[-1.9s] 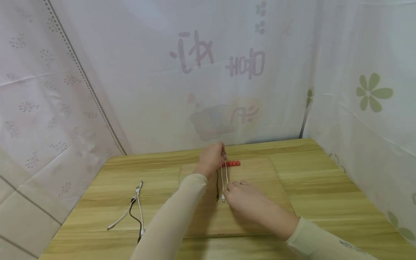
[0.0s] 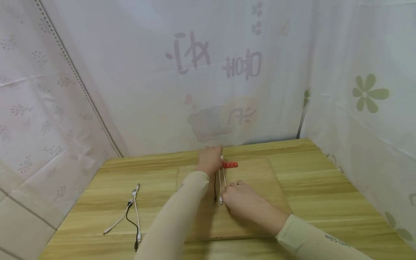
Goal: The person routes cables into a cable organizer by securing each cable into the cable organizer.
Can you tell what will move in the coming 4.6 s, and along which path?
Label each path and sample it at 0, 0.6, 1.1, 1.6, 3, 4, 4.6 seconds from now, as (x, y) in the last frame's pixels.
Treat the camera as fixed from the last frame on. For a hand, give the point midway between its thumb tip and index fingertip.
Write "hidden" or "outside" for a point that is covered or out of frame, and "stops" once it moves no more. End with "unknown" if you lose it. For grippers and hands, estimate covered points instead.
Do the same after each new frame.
left hand: (229, 158) (227, 159) (228, 160) (219, 170) (146, 187) unknown
right hand: (237, 201) (236, 199) (237, 198) (229, 192) (159, 248) outside (154, 249)

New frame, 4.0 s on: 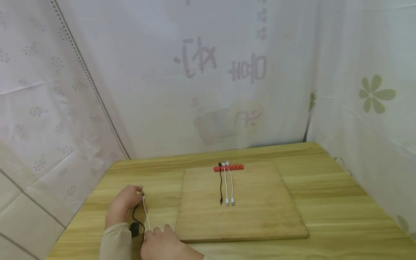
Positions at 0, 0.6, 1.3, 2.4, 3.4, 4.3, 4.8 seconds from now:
white USB cable: (146, 214) (150, 215) (153, 213) (161, 196) (197, 179) (233, 176) (234, 177)
right hand: (152, 259) (160, 249) (164, 252) (178, 229) (214, 209) (248, 201) (249, 199)

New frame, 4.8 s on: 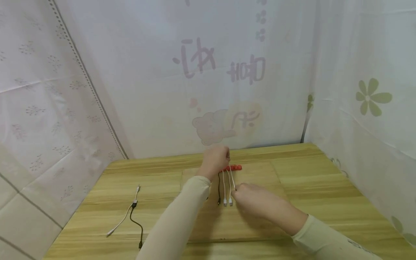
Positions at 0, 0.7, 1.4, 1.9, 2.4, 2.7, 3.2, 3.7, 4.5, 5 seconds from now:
left hand: (234, 159) (235, 163) (234, 160) (235, 159) (235, 159) (235, 160) (234, 162) (236, 159) (228, 178) (220, 201)
right hand: (247, 200) (249, 202) (248, 201) (247, 201) (247, 201) (247, 200) (247, 203) (247, 201) (248, 196) (241, 212)

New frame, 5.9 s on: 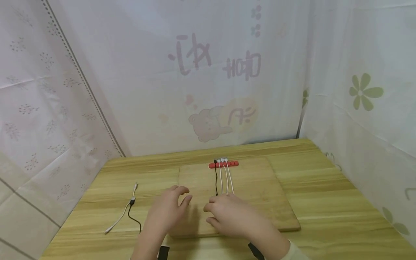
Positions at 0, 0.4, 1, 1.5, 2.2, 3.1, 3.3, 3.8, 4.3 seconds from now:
black USB cable: (135, 220) (135, 220) (135, 220) (135, 220) (136, 221) (143, 208) (144, 205) (155, 204) (172, 198)
left hand: (198, 196) (172, 193) (137, 201) (139, 202) (139, 203) (146, 192) (147, 189) (155, 186) (172, 179)
right hand: (215, 218) (195, 229) (160, 247) (148, 252) (152, 257) (160, 247) (164, 243) (174, 233) (189, 224)

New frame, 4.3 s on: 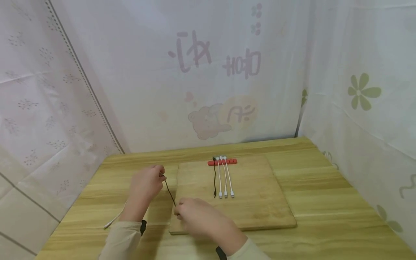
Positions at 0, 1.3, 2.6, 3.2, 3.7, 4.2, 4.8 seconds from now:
black USB cable: (170, 194) (214, 174) (233, 173) stops
left hand: (171, 176) (216, 157) (234, 156) (232, 156) (232, 155) (234, 155) (235, 158)
right hand: (188, 220) (226, 195) (243, 191) (242, 193) (240, 184) (243, 195) (243, 197)

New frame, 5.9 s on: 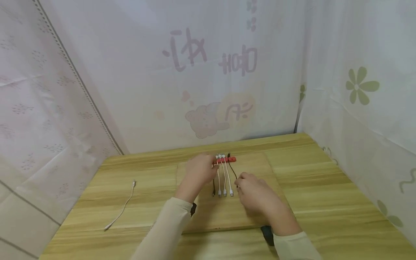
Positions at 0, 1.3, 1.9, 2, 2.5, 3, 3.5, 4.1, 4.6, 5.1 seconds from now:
white USB cable: (124, 207) (124, 207) (124, 207) (124, 207) (124, 207) (124, 207) (124, 207) (125, 207) (146, 208) (153, 202)
left hand: (225, 166) (214, 185) (209, 188) (206, 188) (189, 190) (158, 192) (136, 185) (140, 188) (151, 193) (157, 196)
right hand: (243, 187) (241, 193) (225, 202) (222, 204) (197, 215) (183, 224) (177, 234) (173, 242) (159, 236) (161, 240)

